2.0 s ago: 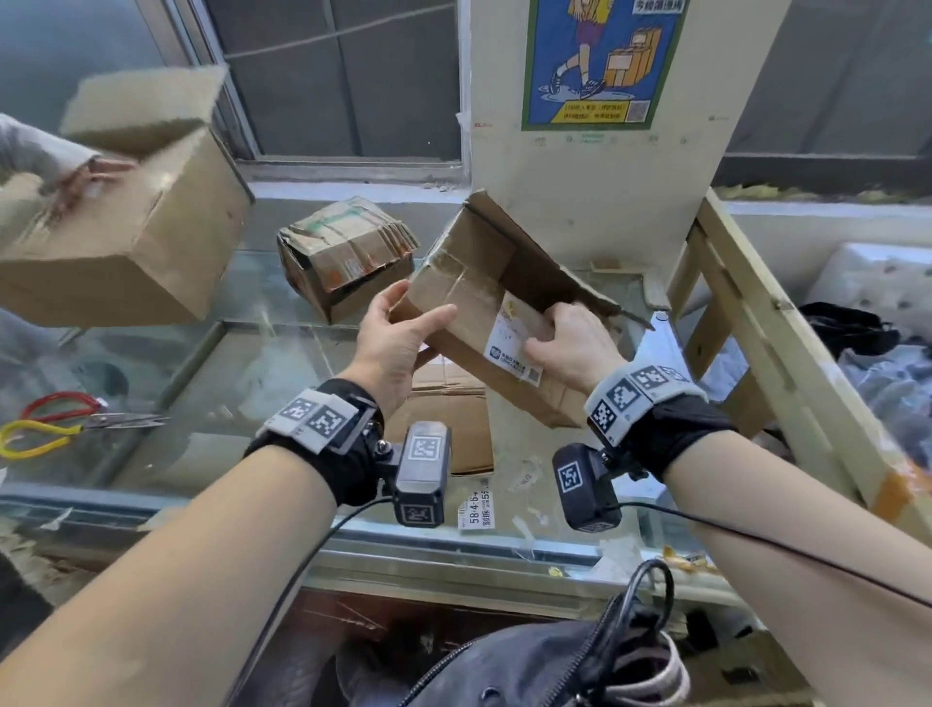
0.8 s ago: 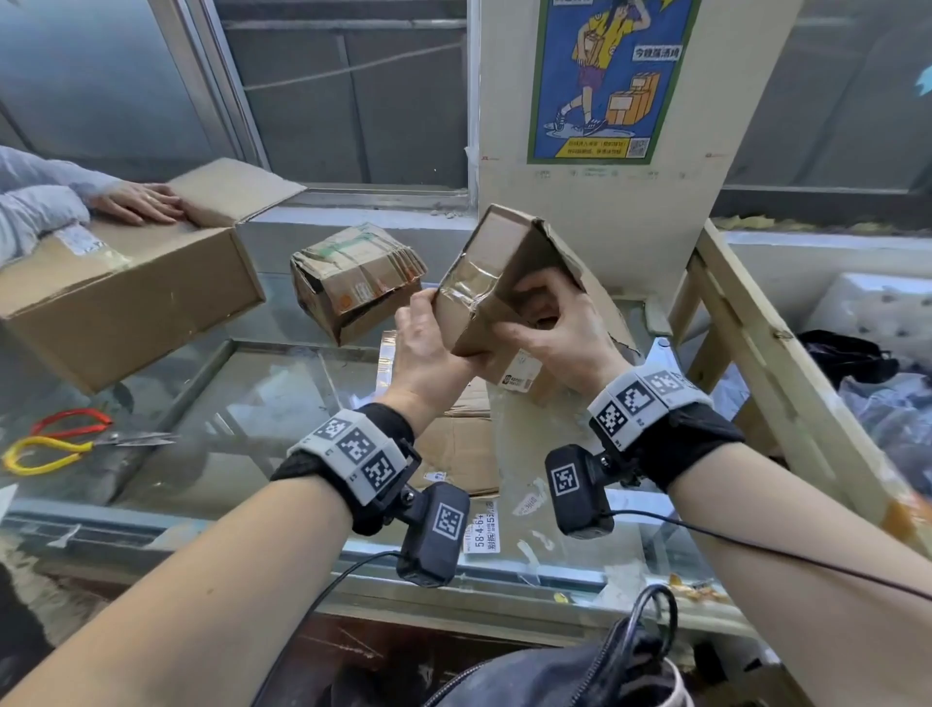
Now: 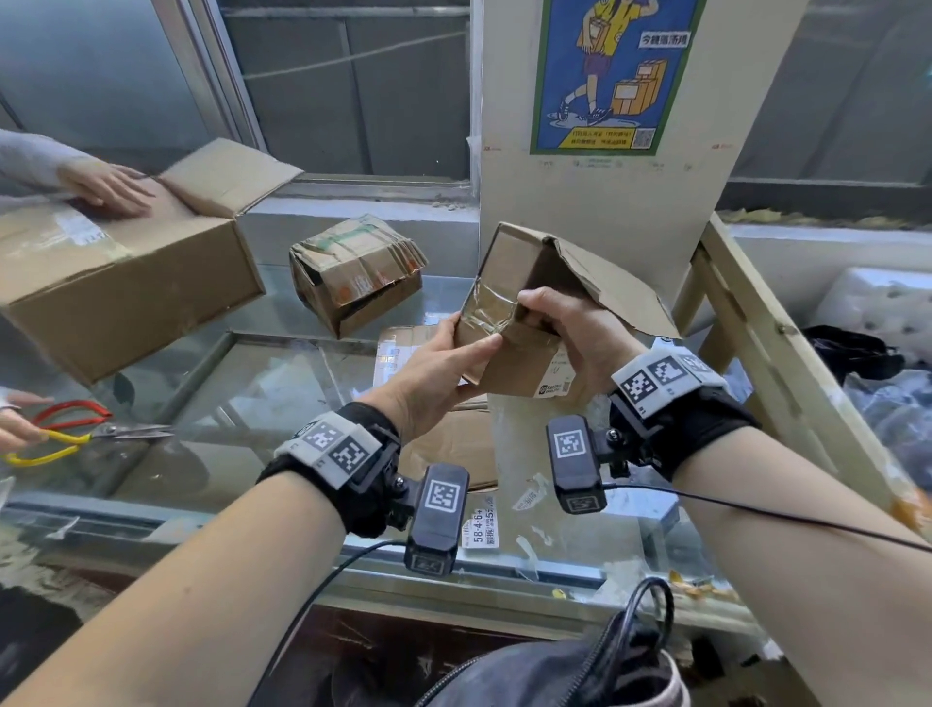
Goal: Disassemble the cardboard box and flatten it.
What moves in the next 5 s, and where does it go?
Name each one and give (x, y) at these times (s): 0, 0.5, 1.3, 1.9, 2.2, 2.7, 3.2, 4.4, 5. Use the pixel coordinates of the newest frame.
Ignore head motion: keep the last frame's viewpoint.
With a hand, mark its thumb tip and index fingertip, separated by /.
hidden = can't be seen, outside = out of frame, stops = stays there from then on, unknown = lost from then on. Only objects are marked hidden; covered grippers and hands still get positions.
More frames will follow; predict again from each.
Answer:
left hand: (498, 338)/(488, 314) (511, 330)/(495, 316) (496, 330)/(467, 307) (501, 308)/(448, 302) (509, 341)/(496, 342) (531, 339)/(502, 338) (491, 304)/(453, 302) (481, 336)/(506, 263) (506, 334)/(546, 252)
right hand: (512, 295)/(510, 314) (514, 311)/(526, 313) (490, 374)/(508, 361) (500, 357)/(510, 346) (516, 365)/(514, 346) (537, 368)/(532, 361) (544, 340)/(546, 326) (505, 272)/(501, 253) (537, 265)/(530, 273)

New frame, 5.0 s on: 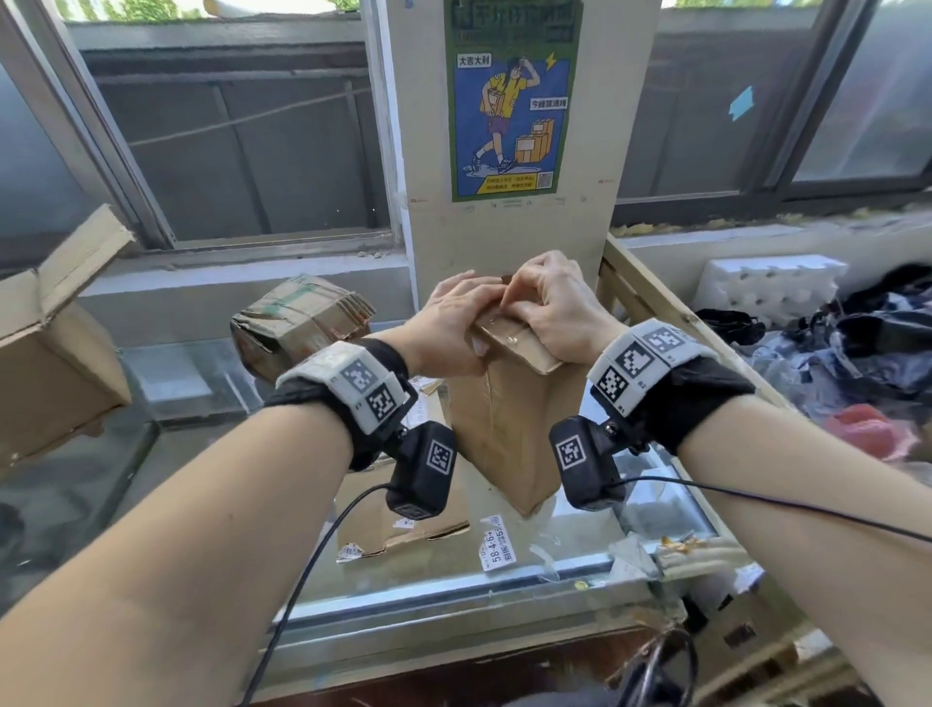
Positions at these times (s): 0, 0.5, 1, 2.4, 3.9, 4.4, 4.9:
left hand: (492, 363)/(509, 288) (473, 366)/(486, 283) (474, 370)/(478, 270) (483, 362)/(492, 268) (516, 310)/(508, 292) (523, 303)/(518, 309) (507, 303)/(504, 307)
right hand: (509, 300)/(503, 308) (498, 282)/(491, 286) (498, 311)/(493, 319) (505, 309)/(494, 317) (553, 304)/(552, 236) (531, 313)/(529, 259) (524, 308)/(509, 282)

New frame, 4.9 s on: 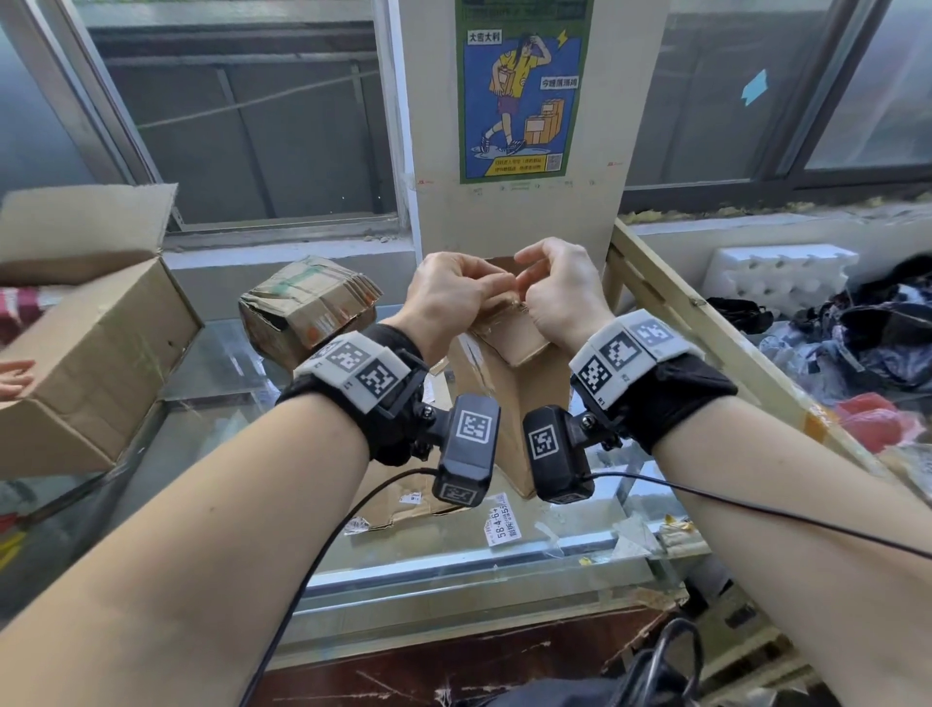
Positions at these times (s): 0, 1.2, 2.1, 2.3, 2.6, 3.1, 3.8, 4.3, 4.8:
left hand: (517, 278)/(514, 283) (505, 265)/(508, 277) (495, 288)/(495, 298) (496, 281)/(495, 291) (499, 300)/(496, 298) (494, 291)/(485, 291) (426, 249)/(433, 259) (460, 281)/(423, 282) (452, 261)/(458, 279)
right hand: (533, 284)/(519, 258) (529, 291)/(516, 292) (492, 332)/(501, 312) (497, 325)/(501, 309) (515, 300)/(503, 319) (483, 295)/(463, 315) (512, 300)/(488, 313) (499, 276)/(512, 303) (488, 294)/(500, 289)

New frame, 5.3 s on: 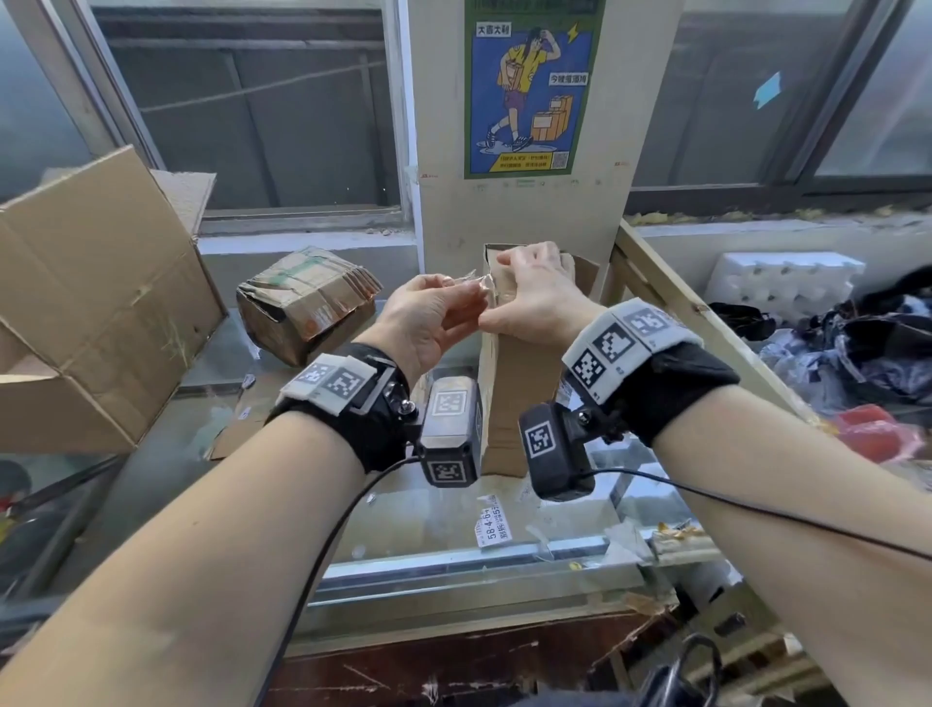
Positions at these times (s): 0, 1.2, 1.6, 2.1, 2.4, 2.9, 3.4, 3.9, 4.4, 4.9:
left hand: (475, 289)/(456, 285) (487, 284)/(483, 305) (486, 285)/(493, 293) (499, 257)/(489, 297) (476, 264)/(490, 264) (490, 280)/(498, 273) (502, 279)/(506, 278) (529, 274)/(533, 274) (508, 273)/(503, 274) (493, 280)/(499, 282)
right hand: (478, 314)/(500, 259) (495, 323)/(488, 266) (498, 322)/(486, 268) (497, 311)/(487, 279) (511, 269)/(509, 274) (504, 259)/(508, 269) (522, 262)/(532, 277) (545, 261)/(555, 281) (536, 240)/(527, 266) (536, 249)/(531, 283)

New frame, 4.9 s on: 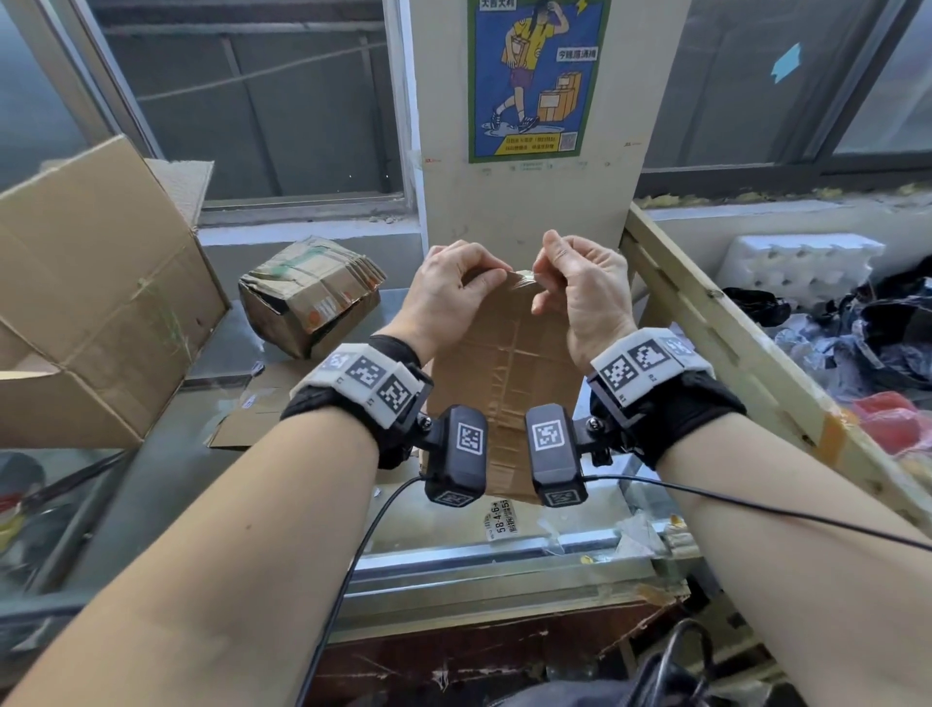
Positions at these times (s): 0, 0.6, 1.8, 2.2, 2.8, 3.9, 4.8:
left hand: (500, 269)/(507, 270) (494, 261)/(494, 266) (518, 288)/(524, 286) (521, 284)/(527, 286) (500, 289)/(504, 293) (492, 260)/(497, 268) (492, 260)/(511, 258)
right hand: (545, 235)/(540, 271) (489, 283)/(510, 298) (511, 301)/(515, 309) (508, 300)/(514, 314) (509, 318)/(512, 331) (508, 233)/(518, 323) (517, 306)/(509, 312)

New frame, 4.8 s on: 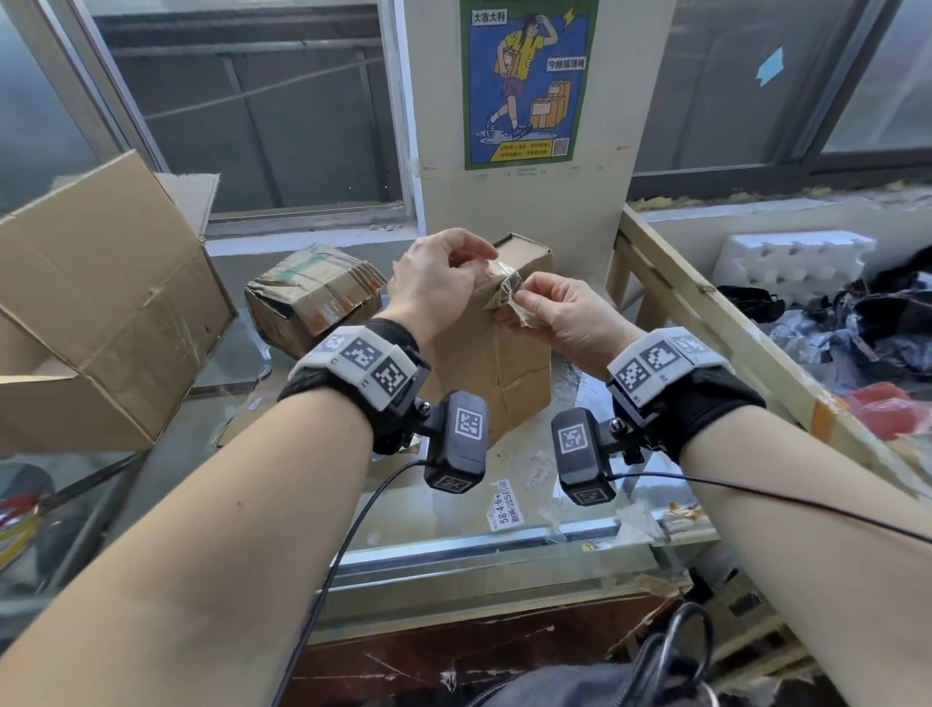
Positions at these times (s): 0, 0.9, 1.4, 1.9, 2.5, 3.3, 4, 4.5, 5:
left hand: (488, 257)/(506, 254) (492, 258)/(508, 264) (502, 269)/(505, 264) (500, 267)/(501, 261) (508, 275)/(500, 260) (512, 273)/(508, 261) (518, 275)/(513, 265) stops
right hand: (513, 300)/(506, 306) (514, 281)/(499, 292) (510, 288)/(497, 302) (506, 310)/(492, 319) (500, 270)/(481, 294) (513, 309)/(498, 318) (518, 324)/(506, 331) (520, 333)/(509, 340) (524, 343)/(514, 352)

